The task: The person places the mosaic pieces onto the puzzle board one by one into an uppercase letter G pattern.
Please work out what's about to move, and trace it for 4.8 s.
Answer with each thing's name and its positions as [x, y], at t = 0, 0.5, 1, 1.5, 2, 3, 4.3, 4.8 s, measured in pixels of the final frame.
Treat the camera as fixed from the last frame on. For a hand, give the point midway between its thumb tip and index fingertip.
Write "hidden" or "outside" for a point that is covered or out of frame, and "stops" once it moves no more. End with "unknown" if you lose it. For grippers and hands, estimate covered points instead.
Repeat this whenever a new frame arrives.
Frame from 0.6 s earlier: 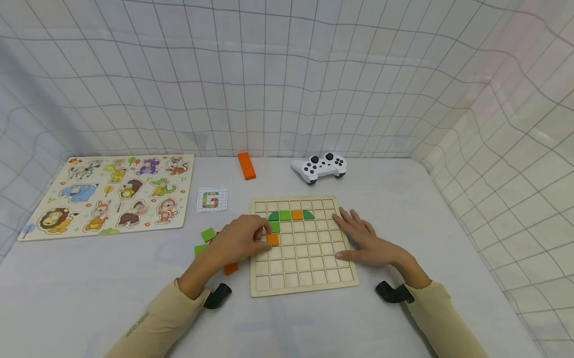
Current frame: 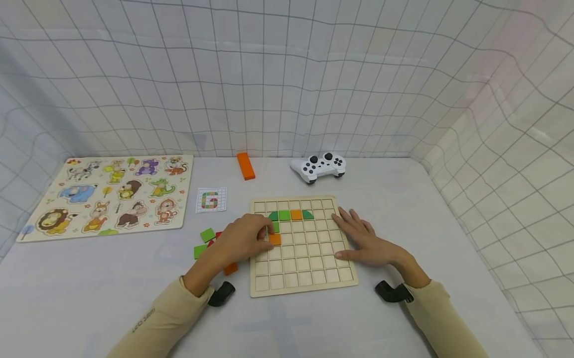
green square tile: [207, 235] [207, 235] [207, 235] [208, 235] [208, 234] [206, 230] [253, 243] [268, 252]
left hand: [264, 242] [263, 241] [251, 238] [217, 237] [201, 236] [195, 235] [241, 247] [256, 253]

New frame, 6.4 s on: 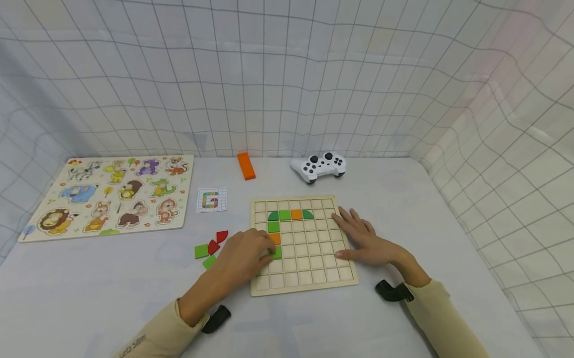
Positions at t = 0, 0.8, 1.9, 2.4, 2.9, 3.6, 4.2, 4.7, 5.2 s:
red quarter-circle tile: [222, 236] hidden [223, 235] [236, 231] [255, 245] [266, 268] [266, 263] stops
left hand: [265, 257] [254, 249] [215, 238] [230, 233] [249, 248] [261, 263] [258, 266] [261, 258] [265, 260]

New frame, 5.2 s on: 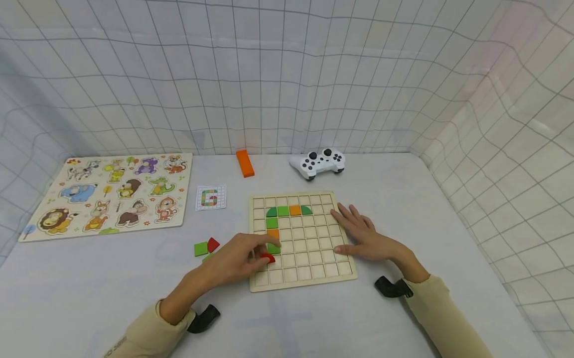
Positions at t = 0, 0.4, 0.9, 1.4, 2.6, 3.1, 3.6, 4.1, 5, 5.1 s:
left hand: [264, 257] [264, 257] [264, 256] [264, 258] [266, 262] [265, 263] [264, 262] [245, 255] [208, 245] [204, 246]

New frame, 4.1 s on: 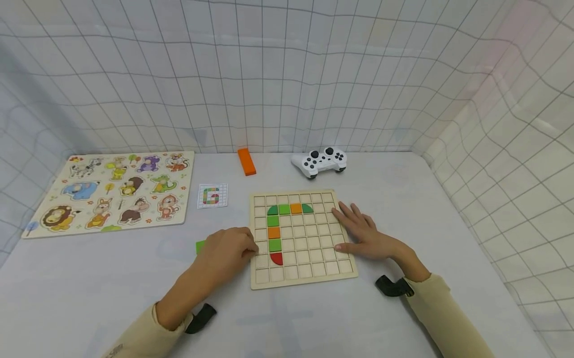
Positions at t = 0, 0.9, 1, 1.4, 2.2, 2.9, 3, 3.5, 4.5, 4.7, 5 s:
green square tile: [200, 247] [202, 246] [202, 245] [202, 245] [203, 243] [239, 246] [250, 249] [277, 256] [289, 258] stops
left hand: [247, 253] [210, 242] [206, 244] [199, 250] [196, 247] [230, 249] [241, 251] [267, 258] [280, 262] [280, 261] [276, 260]

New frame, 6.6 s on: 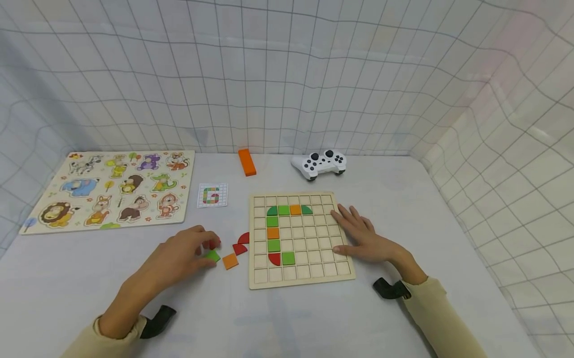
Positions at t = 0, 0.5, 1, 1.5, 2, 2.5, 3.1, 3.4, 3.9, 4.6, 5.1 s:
orange square tile: [230, 261] [230, 261] [229, 258] [240, 249] [278, 247] [301, 256] stops
left hand: [209, 258] [218, 264] [215, 260] [225, 253] [263, 252] [286, 258] [284, 257] [285, 257] [287, 258] [254, 245] [239, 235]

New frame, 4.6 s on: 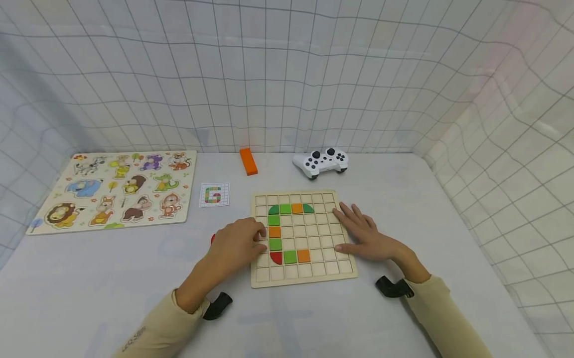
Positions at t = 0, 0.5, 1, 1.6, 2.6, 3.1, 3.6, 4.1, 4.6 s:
red quarter-circle tile: [246, 237] [246, 237] [246, 235] [248, 235] [265, 231] [294, 235] [314, 249] [316, 254] [317, 255]
left hand: [256, 244] [241, 234] [236, 237] [237, 234] [260, 229] [289, 233] [308, 244] [310, 249] [308, 254]

